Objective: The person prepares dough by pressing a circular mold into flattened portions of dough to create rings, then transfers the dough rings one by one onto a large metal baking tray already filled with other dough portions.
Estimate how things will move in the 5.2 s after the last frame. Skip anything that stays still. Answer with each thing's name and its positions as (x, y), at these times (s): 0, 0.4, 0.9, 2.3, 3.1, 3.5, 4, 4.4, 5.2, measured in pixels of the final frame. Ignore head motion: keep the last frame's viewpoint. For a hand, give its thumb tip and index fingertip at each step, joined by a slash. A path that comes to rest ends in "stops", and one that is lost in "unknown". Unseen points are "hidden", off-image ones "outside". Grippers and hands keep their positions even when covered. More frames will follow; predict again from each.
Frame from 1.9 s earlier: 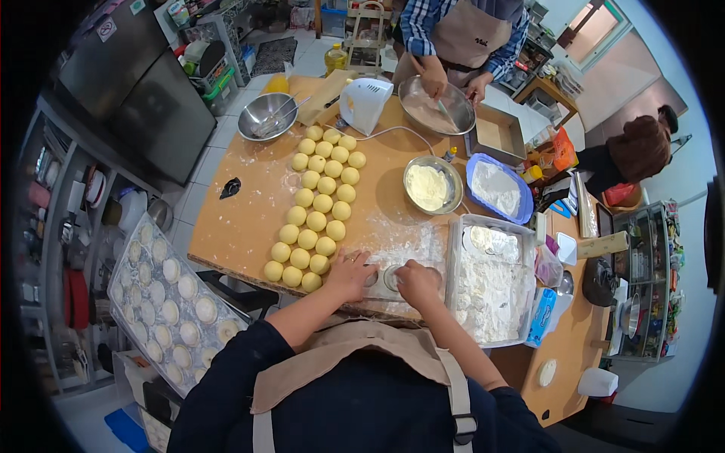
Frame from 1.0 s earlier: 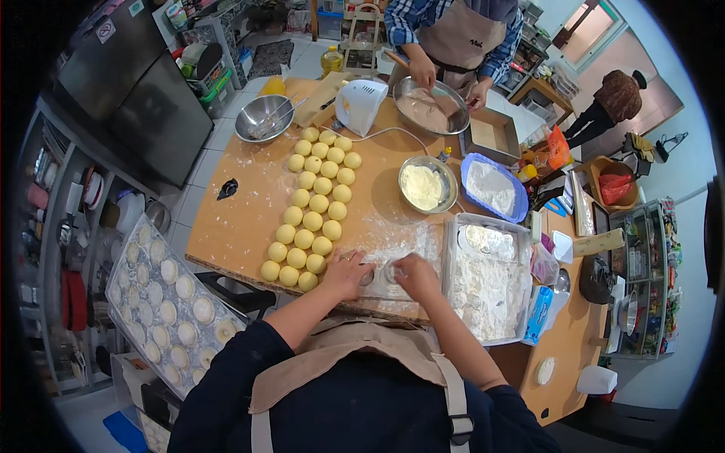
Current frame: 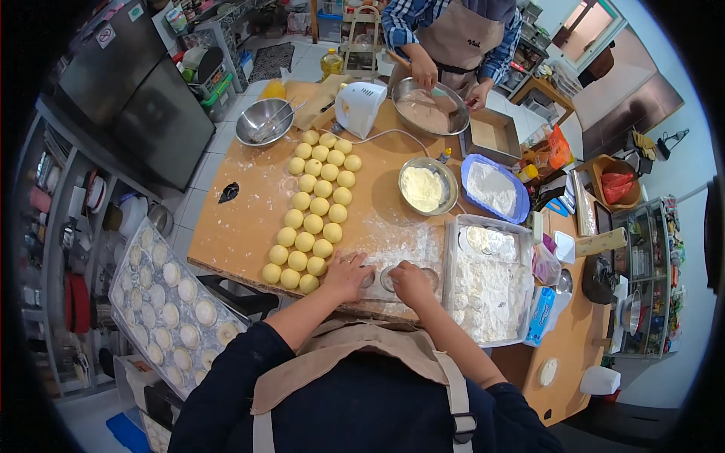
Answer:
round clear dough press: (391, 279) (407, 274) (390, 278) (390, 278) (398, 269) (389, 279) (401, 266) (481, 295) (505, 301)
right hand: (396, 280)/(391, 275) (410, 277)/(408, 266) (395, 282)/(390, 277) (395, 281)/(389, 275) (402, 272)/(398, 264) (394, 281)/(388, 278) (405, 275)/(401, 265) (480, 297)/(483, 286) (505, 297)/(516, 289)

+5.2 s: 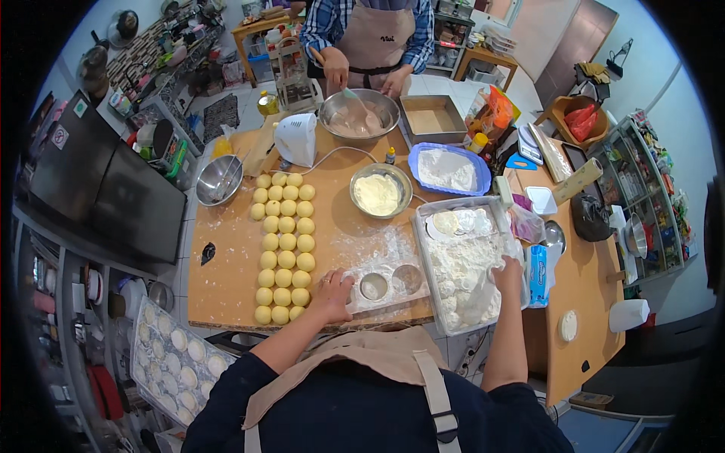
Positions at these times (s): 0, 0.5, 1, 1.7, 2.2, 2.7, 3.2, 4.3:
clear three-hole mold plate: (374, 287) (320, 255) (324, 279) (368, 280) stops
floured white dough piece: (374, 288) (374, 288) (385, 285) (394, 289) (243, 359) (175, 369) (181, 361) (172, 364)
left hand: (350, 317)/(351, 280) (314, 317)/(289, 285) (323, 325)/(297, 297) (381, 293)/(345, 269) (250, 354)/(250, 343) (178, 364)/(181, 362) (184, 359)/(183, 359) (200, 370)/(180, 354)
right hand: (495, 270)/(504, 258) (380, 289)/(373, 273) (384, 293)/(386, 283) (395, 289)/(388, 275) (251, 357)/(240, 344) (182, 364)/(182, 359) (189, 355)/(190, 348) (233, 319)/(232, 310)

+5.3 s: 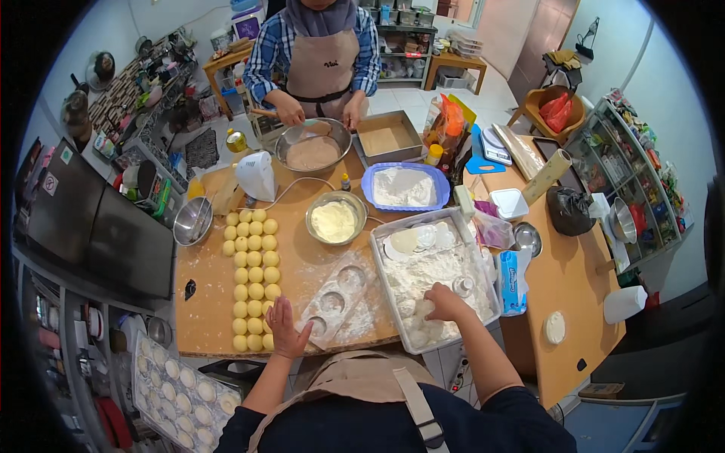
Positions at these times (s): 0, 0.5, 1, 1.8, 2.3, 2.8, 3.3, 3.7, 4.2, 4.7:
round clear dough press: (463, 287) (463, 287) (463, 287) (463, 287) (463, 287) (463, 287) (463, 287) (467, 286) (358, 286) (336, 300)
floured white dough piece: (426, 308) (442, 300) (385, 283) (338, 299) stops
right hand: (429, 318)/(427, 300) (443, 308)/(440, 290) (384, 290)/(383, 275) (378, 303)/(395, 274) (362, 278)/(378, 247) (336, 301)/(345, 267) (376, 286)/(387, 261) (468, 289)/(473, 277) (368, 289)/(363, 275) (345, 306)/(339, 297)

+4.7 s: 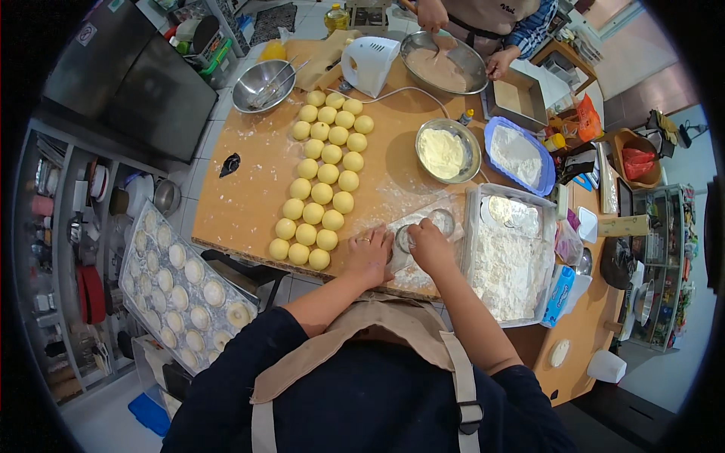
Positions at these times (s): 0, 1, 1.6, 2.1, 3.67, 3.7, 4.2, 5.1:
right hand: (414, 248)/(412, 236) (411, 244)/(411, 231) (419, 244)/(421, 230) (413, 246)/(408, 235) (413, 248)/(409, 237) (413, 247)/(409, 237) (423, 238)/(423, 223) (415, 243)/(413, 233)

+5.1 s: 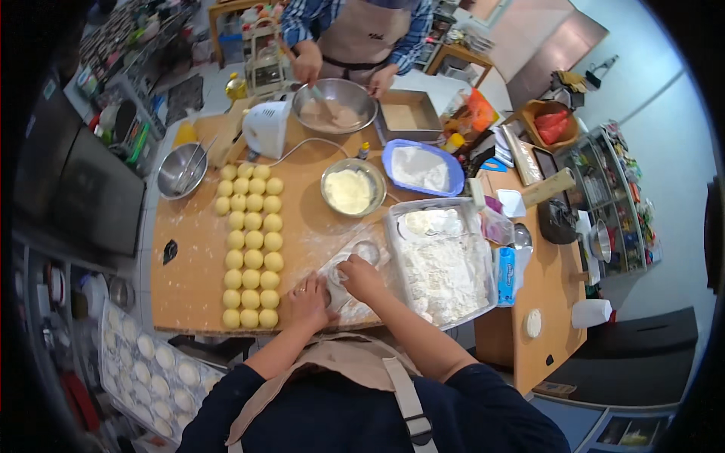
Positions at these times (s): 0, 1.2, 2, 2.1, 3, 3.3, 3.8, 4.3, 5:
clear three-hole mold plate: (340, 275) (308, 258) (322, 280) (333, 281) stops
round clear dough press: (340, 273) hidden (387, 303) stops
floured white dough piece: (341, 278) (341, 278) (375, 273) (383, 273) (159, 406) (135, 403) (133, 402) (123, 415) (115, 429)
left hand: (336, 317)/(323, 277) (314, 310)/(285, 275) (335, 323)/(303, 293) (344, 320)/(318, 286) (170, 380)/(171, 374) (145, 383)/(145, 381) (148, 378)/(148, 374) (159, 386)/(139, 378) unknown
right hand: (349, 279)/(345, 271) (361, 282)/(358, 267) (371, 277)/(367, 264) (383, 271)/(377, 260) (187, 379)/(170, 357) (208, 356)/(200, 332) (251, 348)/(247, 331) stops

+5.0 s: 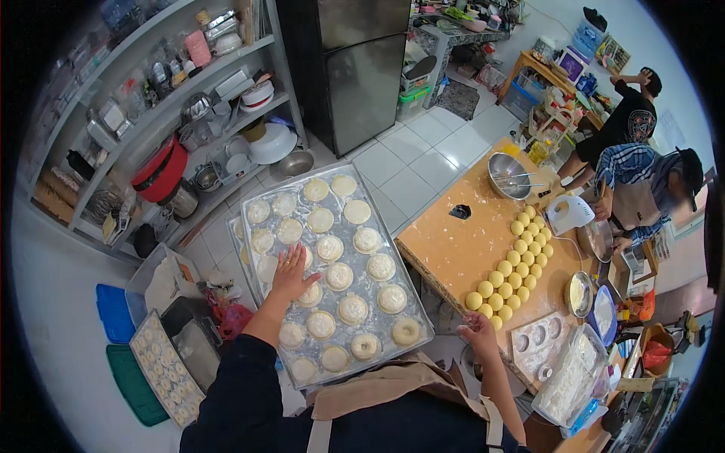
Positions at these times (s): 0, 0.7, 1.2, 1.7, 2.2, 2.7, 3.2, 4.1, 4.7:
large metal baking tray with dough rounds: (325, 272) (325, 272) (325, 272) (321, 271) (323, 277) (326, 293) (317, 284) stops
right hand: (458, 329)/(466, 315) (404, 313)/(405, 302) (406, 304)/(405, 288) (420, 305)/(424, 305) (420, 324)/(422, 324) (428, 333)/(430, 332) (428, 301)/(429, 299) (417, 293)/(415, 282) (512, 406)/(510, 405)

